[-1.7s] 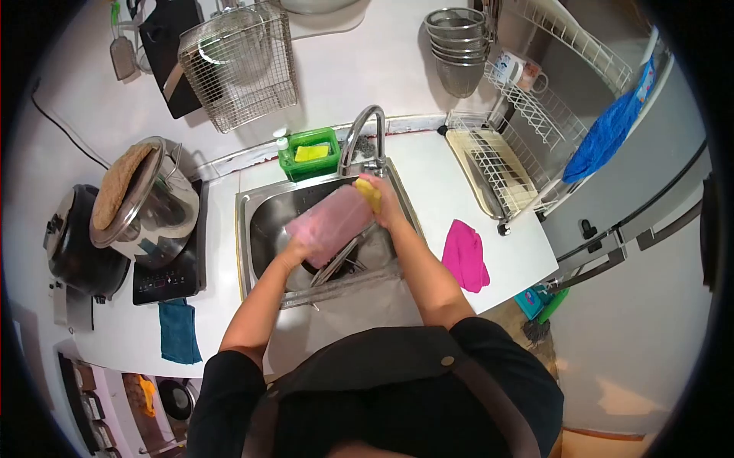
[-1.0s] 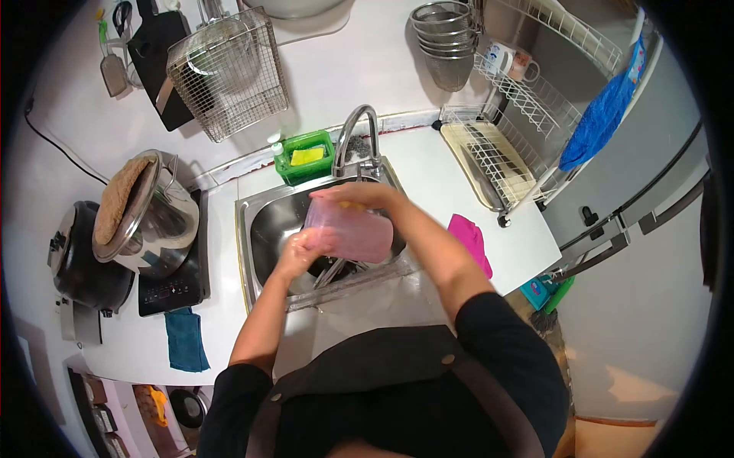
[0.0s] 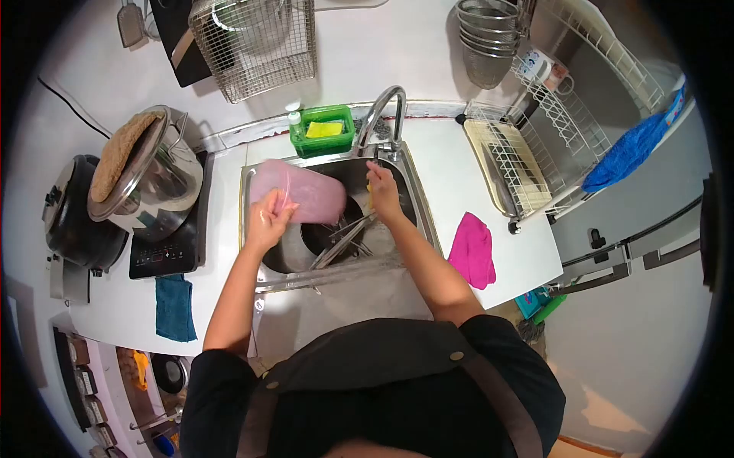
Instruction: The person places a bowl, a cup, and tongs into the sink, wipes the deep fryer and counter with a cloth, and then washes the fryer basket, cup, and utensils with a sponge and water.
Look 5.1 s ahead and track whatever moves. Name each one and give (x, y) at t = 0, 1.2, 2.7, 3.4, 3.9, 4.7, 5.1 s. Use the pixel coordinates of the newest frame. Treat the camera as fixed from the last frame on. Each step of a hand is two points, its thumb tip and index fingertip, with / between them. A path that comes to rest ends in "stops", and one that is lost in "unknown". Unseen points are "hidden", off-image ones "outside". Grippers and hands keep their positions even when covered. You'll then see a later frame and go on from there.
pink translucent plastic cup: (298, 194) (279, 202) (279, 202) (279, 202) (271, 185) (359, 206) (339, 203)
yellow sponge with green scouring side: (370, 185) (376, 189) hidden (309, 124) stops
long metal tongs: (341, 242) (341, 242) (343, 212) (342, 242) stops
left hand: (291, 203)/(284, 201) (313, 223)/(313, 212) (348, 207)/(352, 212) (337, 228)/(319, 206) (284, 202)/(283, 191) (348, 181)/(341, 176) (319, 201)/(333, 200)
right hand: (371, 169)/(369, 160) (362, 175)/(362, 185) (345, 224)/(350, 219) (334, 100)/(337, 101) (378, 154)/(376, 156) (326, 157)/(324, 158) (342, 166)/(332, 166)

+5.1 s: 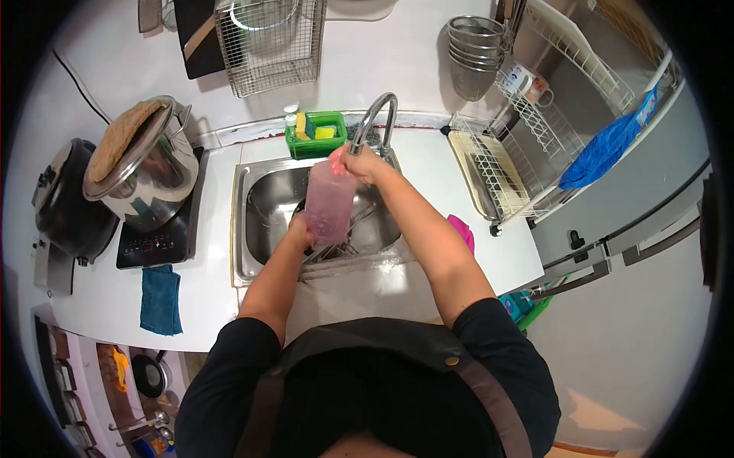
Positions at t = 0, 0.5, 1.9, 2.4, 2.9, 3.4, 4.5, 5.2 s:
pink translucent plastic cup: (329, 203) (332, 206) (335, 199) (287, 188) (330, 201) (340, 197) (335, 203) (318, 194)
left hand: (309, 202)/(322, 201) (322, 204)/(339, 204) (295, 188)/(318, 190) (269, 181)/(259, 165) (292, 196)/(313, 192) (302, 192)/(326, 195) (317, 198)/(304, 177) (284, 196)/(307, 192)
right hand: (336, 165)/(327, 165) (332, 154)/(329, 153) (329, 202)/(321, 206) (348, 179)/(342, 182) (340, 158)/(338, 159) (339, 191)/(334, 200) (317, 164)/(312, 160) (340, 191)/(337, 192)

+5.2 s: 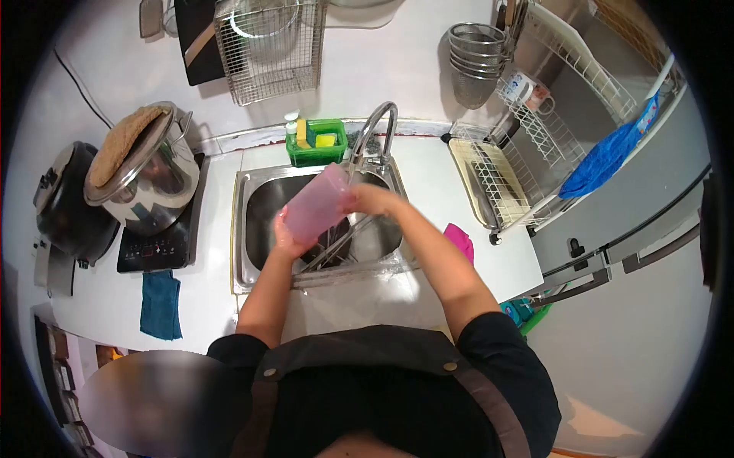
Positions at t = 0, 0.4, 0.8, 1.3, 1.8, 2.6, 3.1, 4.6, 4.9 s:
pink translucent plastic cup: (318, 203) (295, 212) (375, 225) (441, 130) stops
yellow sponge with green scouring side: (304, 134) (304, 134) (304, 134) (304, 134) (304, 134) (299, 132) (312, 127) (338, 188) (337, 199)
bunch of metal spoons and cutlery: (327, 230) (327, 230) (327, 230) (327, 230) hidden hidden (314, 199) (331, 187) (333, 188)
left hand: (284, 204)/(307, 200) (298, 231)/(276, 179) (284, 254)/(279, 225) (318, 238)/(311, 221) (342, 257)/(324, 221) (335, 237)/(325, 231) (318, 209)/(314, 206) (331, 202)/(329, 180) (319, 188)/(331, 191)
right hand: (339, 200)/(336, 200) (316, 236)/(310, 230) (409, 224)/(409, 216) (442, 121)/(442, 122) (322, 208)/(317, 211) (301, 138)/(303, 125) (314, 139)/(320, 133) (334, 185)/(329, 187) (332, 196)/(334, 192)

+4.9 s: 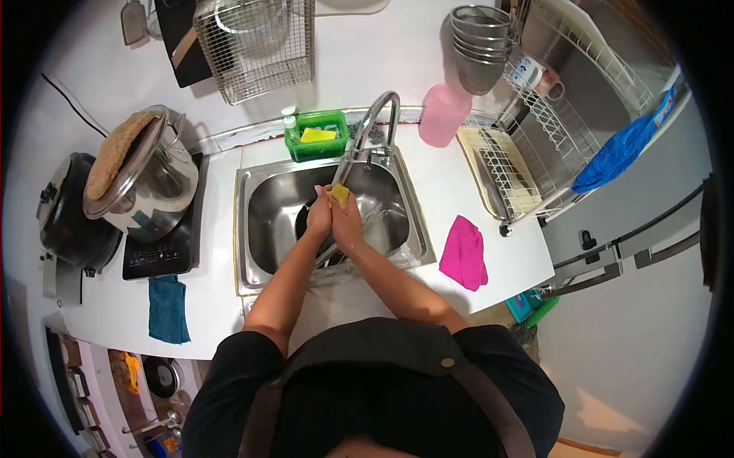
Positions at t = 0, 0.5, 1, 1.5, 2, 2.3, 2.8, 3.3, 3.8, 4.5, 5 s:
yellow sponge with green scouring side: (339, 195) (326, 205) (325, 224) (349, 189) (336, 158) (337, 210) (339, 193) (339, 192) (337, 181) (331, 188) (322, 184)
bunch of metal spoons and cutlery: (336, 183) (314, 178) (280, 194) (309, 195) (319, 203) (279, 203) (293, 200) (322, 196) (313, 193) (307, 195) (296, 202)
left hand: (321, 183)/(334, 185) (318, 177)/(324, 184) (298, 192)/(299, 203) (319, 200)/(323, 200) (329, 209)/(330, 217) (293, 200)/(293, 217) (309, 205)/(307, 212) (336, 208)/(337, 208) (322, 201)/(324, 208) (318, 199)/(324, 203) (304, 193)/(319, 199)
right hand: (334, 192)/(337, 187) (325, 207)/(326, 196) (326, 228)/(329, 219) (353, 175)/(350, 173) (334, 151)/(334, 152) (334, 218)/(344, 210) (332, 189)/(337, 184) (337, 185)/(339, 176) (339, 167)/(338, 166) (322, 179)/(324, 180) (315, 179)/(321, 174)

